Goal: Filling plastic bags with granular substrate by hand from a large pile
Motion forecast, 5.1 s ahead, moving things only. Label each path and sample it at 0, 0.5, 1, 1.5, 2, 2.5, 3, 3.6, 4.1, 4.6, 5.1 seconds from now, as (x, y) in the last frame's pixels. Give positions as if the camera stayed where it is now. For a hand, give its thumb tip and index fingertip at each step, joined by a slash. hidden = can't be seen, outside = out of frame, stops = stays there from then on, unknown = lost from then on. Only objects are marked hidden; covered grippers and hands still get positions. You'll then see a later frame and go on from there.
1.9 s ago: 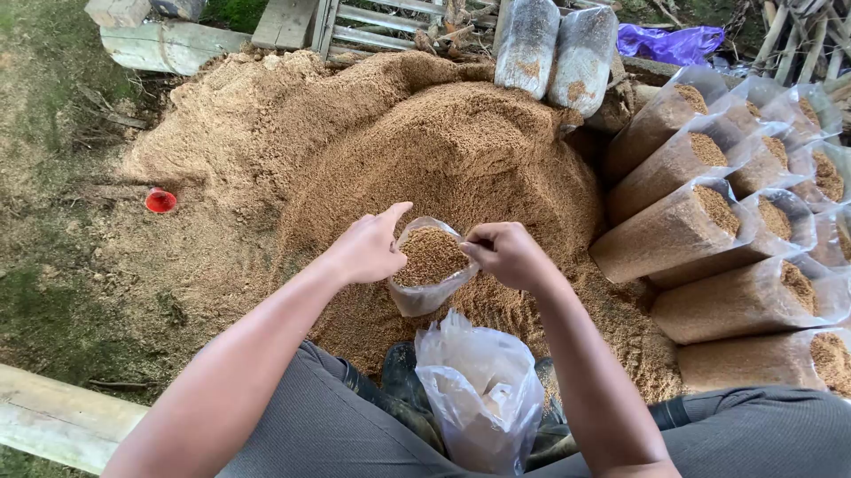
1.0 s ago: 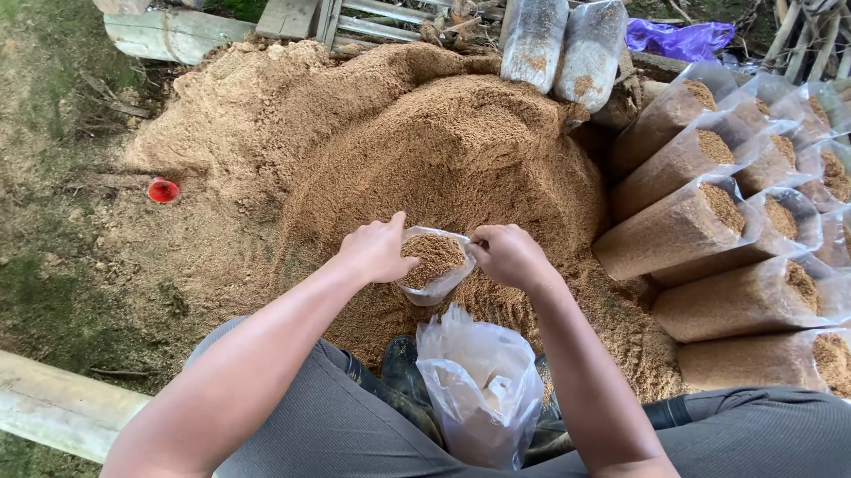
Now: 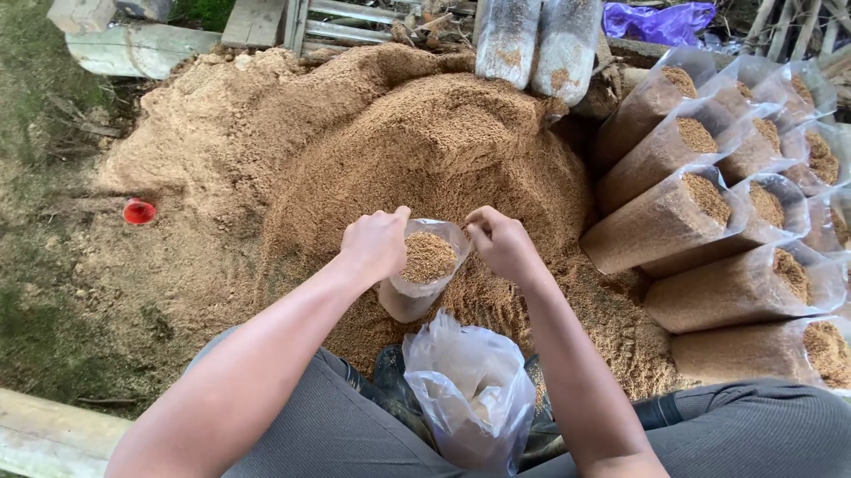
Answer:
clear plastic bag filled with substrate: (422, 271) (422, 268) (422, 267) (419, 269) (408, 284) (419, 271) (418, 270) (421, 268) (414, 273) (405, 277) (418, 272)
left hand: (398, 244)/(399, 224) (393, 266)/(397, 238) (390, 258)/(408, 251) (390, 266)/(398, 250) (388, 264)/(389, 252) (392, 259)/(403, 237) (384, 259)/(394, 244) (391, 261)/(403, 239) (387, 256)/(404, 230) (387, 254)/(404, 233) (392, 257)/(407, 236)
right hand: (470, 233)/(465, 227) (467, 287)/(506, 264) (472, 258)/(501, 247) (433, 250)/(432, 213) (405, 267)/(394, 263) (482, 215)/(475, 201) (511, 257)/(537, 246) (482, 250)/(492, 237) (431, 250)/(421, 216) (425, 260)/(404, 250) (474, 219)/(467, 211)

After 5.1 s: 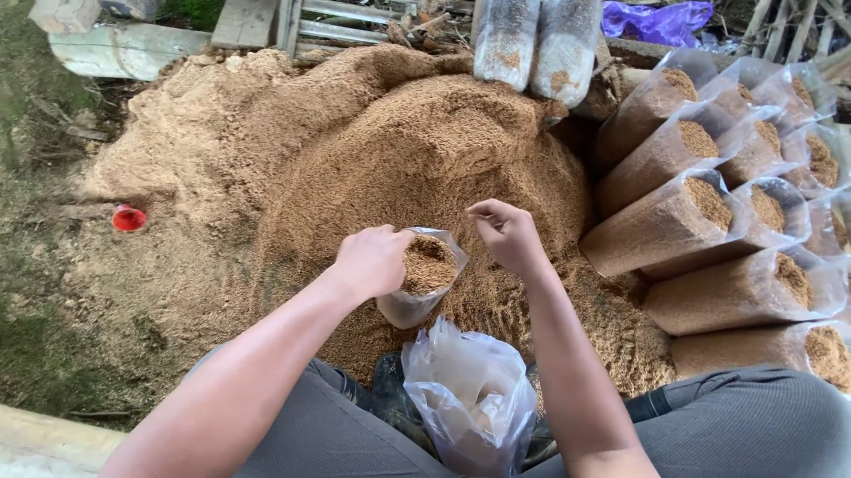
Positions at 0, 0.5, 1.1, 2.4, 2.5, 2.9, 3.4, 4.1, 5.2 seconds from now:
clear plastic bag filled with substrate: (420, 278) (420, 277) (421, 275) (408, 281) (410, 280) (427, 274) (421, 277) (419, 277) (405, 298)
left hand: (393, 262)/(408, 241) (381, 264)/(401, 245) (385, 266)/(403, 243) (383, 265)/(394, 251) (384, 266)/(394, 251) (452, 306)/(433, 283) (416, 239)/(412, 218) (399, 244)/(391, 239) (366, 295)/(355, 289)
right hand: (476, 223)/(469, 215) (453, 283)/(493, 259) (471, 252)/(481, 243) (428, 284)/(411, 283) (434, 258)/(417, 255) (481, 240)/(478, 240) (445, 300)/(449, 264) (465, 242)/(467, 226) (445, 266)/(448, 284)

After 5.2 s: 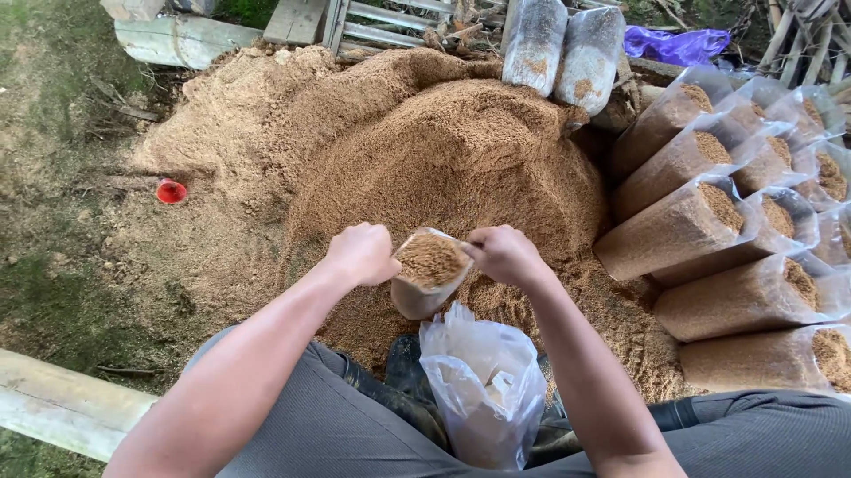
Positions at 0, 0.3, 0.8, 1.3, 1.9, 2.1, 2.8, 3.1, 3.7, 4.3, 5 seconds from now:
clear plastic bag filled with substrate: (428, 272) (434, 269) (439, 268) (431, 268) (431, 265) (436, 264) (441, 267) (431, 261) stops
left hand: (392, 267)/(381, 263) (392, 262)/(384, 276) (405, 265)/(396, 277) (404, 264)/(393, 269) (415, 256)/(388, 255) (406, 258)/(397, 275) (408, 257)/(397, 269) (418, 254)/(393, 255) (404, 244)/(393, 246) (409, 245)/(397, 249) (410, 241)/(400, 246)
right hand: (469, 244)/(470, 261) (472, 242)/(475, 257) (478, 249)/(480, 267) (465, 259)/(468, 269) (464, 252)/(470, 267) (477, 243)/(473, 263) (478, 249)/(481, 268) (471, 244)/(474, 256) (471, 290)/(506, 280) (463, 258)/(482, 258) (478, 217)/(488, 193)

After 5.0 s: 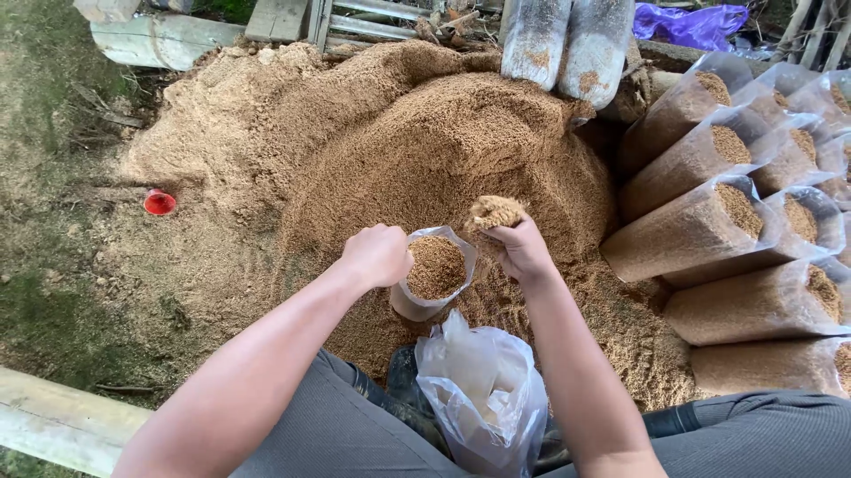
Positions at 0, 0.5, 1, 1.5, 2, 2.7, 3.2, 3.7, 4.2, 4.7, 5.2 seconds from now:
clear plastic bag filled with substrate: (432, 274) (422, 279) (420, 277) (426, 274) (547, 271) (711, 314) (710, 298) (718, 302) stops
translucent carrier bag of empty bags: (481, 396) (481, 396) (481, 396) (481, 396) (481, 396) (481, 396) (481, 396) (481, 396) (476, 396) (497, 342) (508, 351)
left hand: (404, 255)/(395, 259) (405, 256)/(395, 255) (402, 259)/(393, 256) (391, 274)/(381, 278) (505, 267)/(485, 290) (702, 301)/(683, 308) (701, 272)/(686, 284) (503, 188)/(571, 201) (486, 280)/(465, 267) (472, 300)/(471, 283) (512, 326)/(491, 280)
right hand: (475, 228)/(486, 201) (431, 252)/(424, 232) (443, 274)/(433, 271) (457, 257)/(463, 262) (591, 239)/(603, 258) (780, 311)/(769, 318) (769, 288)/(766, 278) (542, 259)/(547, 232) (490, 343)/(488, 333) (533, 290)/(527, 278) (528, 280)/(531, 289)

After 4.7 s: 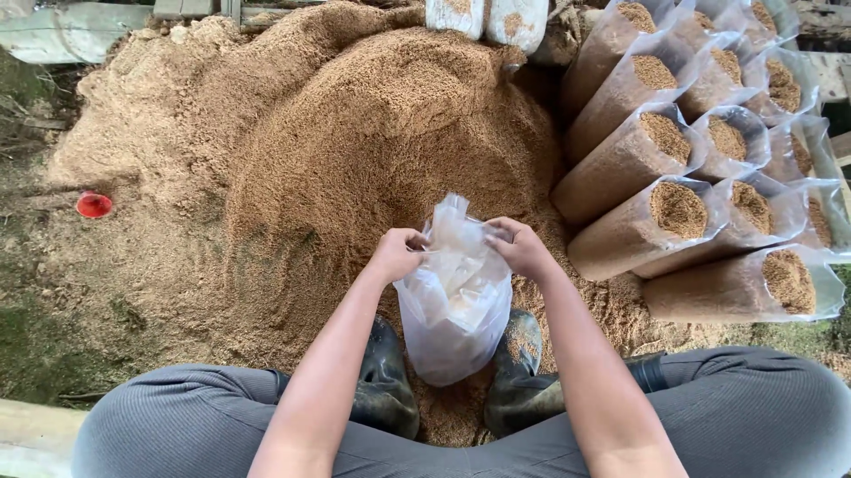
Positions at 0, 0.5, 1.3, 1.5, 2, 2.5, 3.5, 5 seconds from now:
translucent carrier bag of empty bags: (453, 295) (462, 300) (467, 310) (461, 317) (471, 309) (471, 320) (471, 323) (465, 364)
empty clear plastic bag: hidden hidden (519, 205) (542, 190) (496, 174) (495, 200) (490, 196) (502, 211)
left hand: (430, 260)/(428, 243) (465, 276)/(444, 236) (457, 293)/(455, 255) (455, 298)/(451, 251) (454, 283)/(457, 274) (434, 244)/(449, 230) (486, 277)/(472, 251) (491, 305)/(465, 253)
right hand: (485, 240)/(479, 230) (479, 231)/(483, 240) (584, 162)/(574, 170) (653, 157)/(641, 155) (568, 186)/(598, 180) (447, 298)/(443, 275) (492, 230)/(492, 228) (526, 214)/(513, 196)

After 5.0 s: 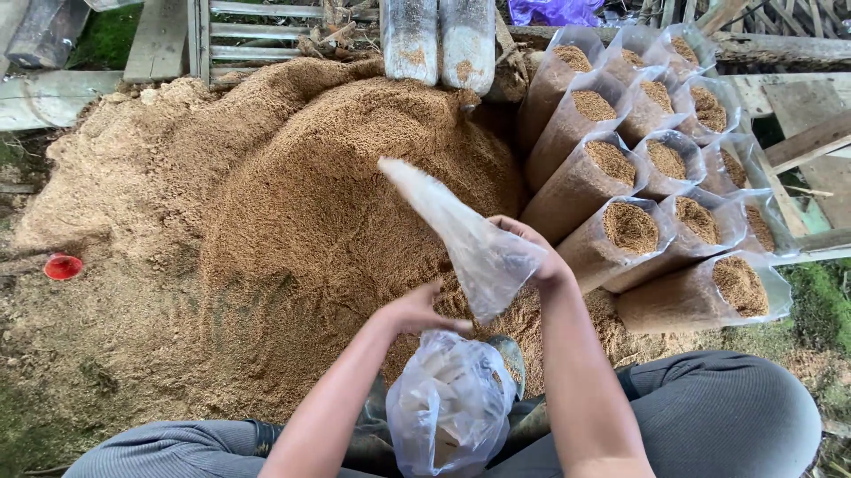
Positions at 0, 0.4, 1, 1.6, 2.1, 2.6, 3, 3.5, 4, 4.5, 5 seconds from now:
empty clear plastic bag: (472, 242) (487, 194) (452, 209) (439, 204) (434, 215) (416, 208) (414, 206) (435, 237) (431, 252) (429, 280) (390, 273)
left hand: (469, 335)/(441, 286) (480, 275)/(443, 197) (382, 200)/(397, 218) (370, 203)/(365, 211) (358, 204)/(365, 220) (364, 208)/(368, 220) (350, 204)/(359, 220) (386, 212)/(381, 236) (413, 256)/(419, 254) (415, 298)/(415, 286) (377, 277)/(370, 277)
right hand: (493, 244)/(480, 227) (507, 207)/(499, 202) (537, 192)/(538, 205) (537, 209)/(530, 218) (540, 216)/(534, 219) (500, 220)/(501, 233) (505, 224)/(502, 232) (517, 235)/(509, 246) (506, 211)/(506, 212) (443, 283)/(425, 244) (446, 204)/(445, 201)

